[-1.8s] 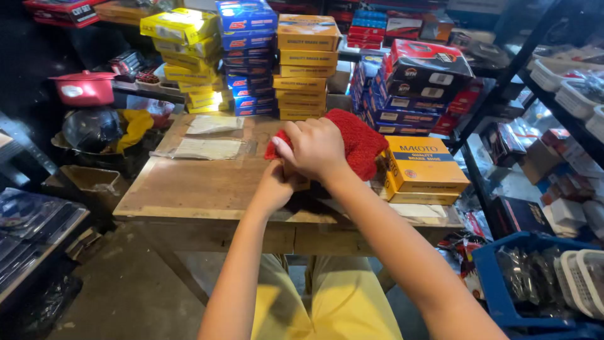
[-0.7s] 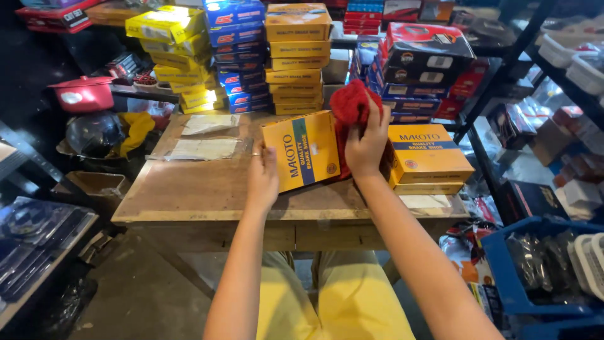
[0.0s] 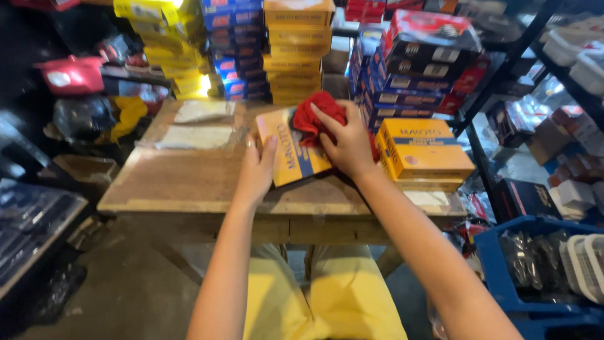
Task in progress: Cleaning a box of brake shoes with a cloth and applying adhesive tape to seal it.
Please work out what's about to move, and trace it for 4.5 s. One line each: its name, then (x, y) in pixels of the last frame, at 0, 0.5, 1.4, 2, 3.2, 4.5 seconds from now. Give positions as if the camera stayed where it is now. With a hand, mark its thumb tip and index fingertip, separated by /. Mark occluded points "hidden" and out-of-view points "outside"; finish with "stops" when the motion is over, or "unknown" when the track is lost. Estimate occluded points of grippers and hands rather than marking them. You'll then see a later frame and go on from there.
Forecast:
orange Makoto brake shoe box: (293, 144) (301, 146) (303, 148) (313, 139) (301, 138) (295, 135)
red cloth: (323, 121) (330, 137) (337, 137) (334, 163) (340, 158) (334, 151)
left hand: (278, 137)/(268, 130) (307, 178)/(280, 133) (314, 180)/(291, 137) (306, 184)/(283, 132) (306, 182)/(281, 140) (308, 174)/(277, 136)
right hand: (320, 134)/(312, 109) (315, 137)/(310, 119) (315, 137)/(315, 119) (287, 182)/(287, 170) (294, 163)/(295, 152) (301, 163)/(291, 139)

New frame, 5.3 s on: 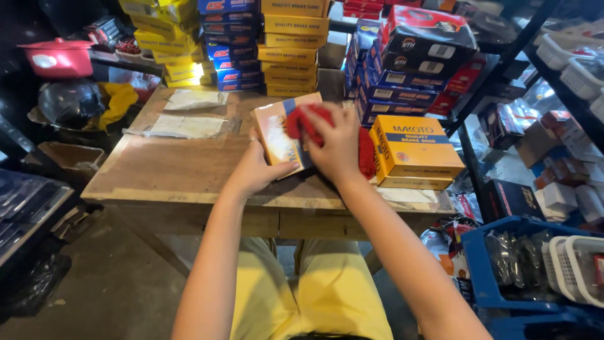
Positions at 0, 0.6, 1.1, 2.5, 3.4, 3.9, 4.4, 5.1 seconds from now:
orange Makoto brake shoe box: (288, 134) (287, 125) (281, 135) (282, 124) (277, 126) (282, 126) (286, 126) (277, 124)
red cloth: (328, 134) (328, 145) (319, 123) (307, 138) (311, 121) (322, 123) (317, 140) (322, 131)
left hand: (297, 166)/(267, 127) (298, 165)/(266, 128) (296, 164)/(267, 130) (288, 155)/(272, 124) (292, 151)/(258, 112) (294, 152)/(254, 117) (290, 156)/(256, 115) (290, 152)/(260, 119)
right hand: (305, 136)/(305, 116) (291, 154)/(282, 134) (285, 122)/(282, 103) (274, 143)/(267, 117) (276, 116)/(282, 97) (297, 121)/(305, 99) (279, 136)/(284, 106) (287, 118)/(303, 100)

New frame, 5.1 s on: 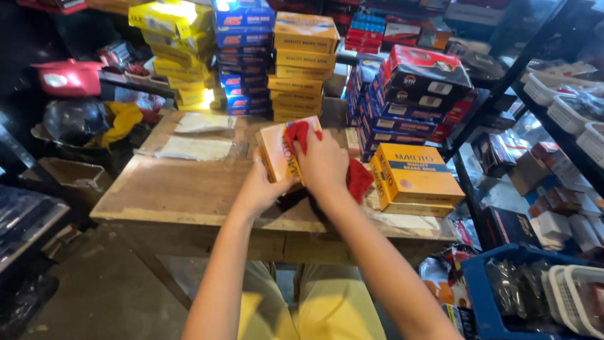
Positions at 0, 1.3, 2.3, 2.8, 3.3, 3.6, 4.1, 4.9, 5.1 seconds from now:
red cloth: (328, 159) (318, 150) (327, 149) (325, 150) (326, 155) (323, 164) (328, 162) (313, 153) (323, 150)
right hand: (295, 145)/(311, 129) (282, 142)/(301, 123) (299, 139)/(315, 116) (295, 139)/(310, 117) (293, 144)/(310, 126) (289, 163)/(303, 132) (293, 144)/(311, 128) (280, 142)/(297, 114) (291, 139)/(311, 120)

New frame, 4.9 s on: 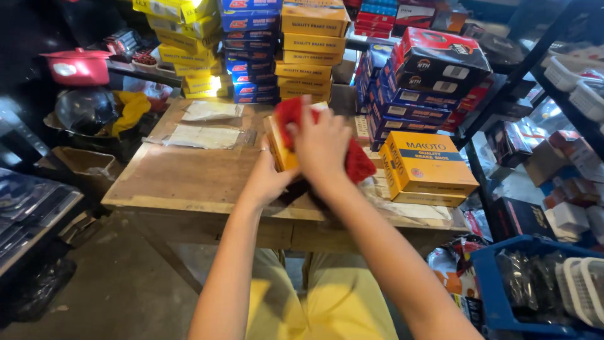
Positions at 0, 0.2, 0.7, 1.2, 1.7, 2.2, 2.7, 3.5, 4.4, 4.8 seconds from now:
orange Makoto brake shoe box: (291, 140) (293, 142) (297, 130) (299, 129) (290, 140) (289, 138) (284, 139) (284, 134) (290, 138) (303, 148)
red cloth: (323, 140) (334, 136) (320, 159) (326, 159) (327, 140) (334, 154) (334, 160) (340, 143) (332, 127) (341, 114)
left hand: (310, 165)/(277, 130) (309, 170)/(276, 133) (298, 167)/(281, 132) (301, 167)/(277, 128) (310, 168)/(274, 129) (272, 129)/(263, 134) (277, 134)/(270, 137) (269, 133)/(269, 140) (260, 131)/(273, 130) (282, 132)/(284, 132)
right hand: (289, 128)/(306, 99) (300, 125)/(321, 105) (280, 159)/(285, 128) (281, 156)/(290, 124) (296, 128)/(307, 106) (305, 153)/(310, 127) (291, 158)/(307, 127) (298, 146)/(303, 116) (323, 126)/(315, 121) (344, 118)/(333, 121)

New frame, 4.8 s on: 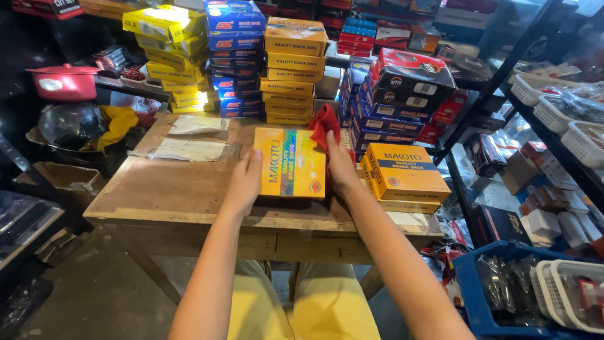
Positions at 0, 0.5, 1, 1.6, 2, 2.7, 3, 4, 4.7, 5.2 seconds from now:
orange Makoto brake shoe box: (290, 162) (290, 159) (261, 144) (270, 141) (286, 160) (271, 152) (270, 153) (282, 163) (272, 157) (283, 167)
red cloth: (326, 130) (326, 135) (319, 157) (324, 159) (326, 156) (321, 157) (321, 160) (322, 153) (328, 170) (330, 165)
left hand: (268, 147)/(271, 147) (272, 150)/(276, 151) (238, 144)/(242, 142) (257, 144)/(248, 145) (244, 138)/(253, 143) (253, 149)/(234, 134) (251, 148)/(231, 133) (265, 155)/(248, 131) (259, 154)/(237, 132) (267, 158)/(252, 133)
right hand: (328, 134)/(318, 136) (311, 129)/(310, 136) (300, 142)/(298, 138) (300, 142)/(305, 138) (315, 141)/(311, 142) (300, 142)/(296, 142) (293, 148)/(291, 146) (304, 134)/(292, 156) (307, 149)/(303, 174) (305, 139)/(296, 164)

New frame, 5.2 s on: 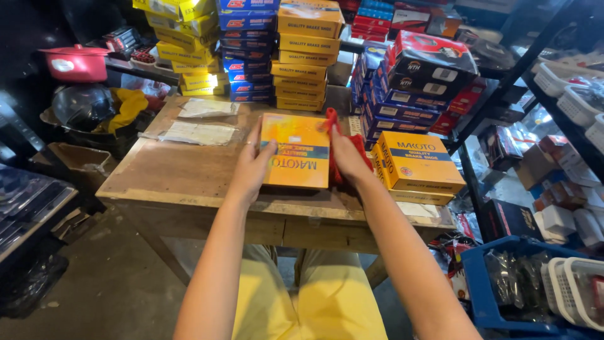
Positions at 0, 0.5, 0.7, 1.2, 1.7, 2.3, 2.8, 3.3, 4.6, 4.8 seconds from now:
orange Makoto brake shoe box: (294, 151) (297, 151) (288, 150) (292, 153) (288, 147) (278, 131) (293, 141) (291, 135) (288, 140) (282, 135)
red cloth: (343, 151) (341, 148) (338, 153) (339, 150) (341, 157) (335, 153) (340, 146) (341, 152) (339, 162) (339, 164)
left hand: (278, 142)/(263, 116) (280, 145)/(266, 119) (271, 140)/(253, 121) (277, 144)/(262, 121) (267, 139)/(250, 121) (240, 127)/(246, 127) (282, 139)/(277, 147) (278, 135)/(273, 142) (264, 133)/(266, 141) (262, 132)/(264, 141)
right hand: (318, 122)/(308, 149) (323, 120)/(309, 146) (311, 135)/(303, 149) (316, 127)/(309, 138) (313, 136)/(302, 142) (309, 133)/(306, 144) (330, 117)/(321, 132) (318, 135)/(307, 143) (314, 151)/(307, 160) (314, 166)/(309, 175)

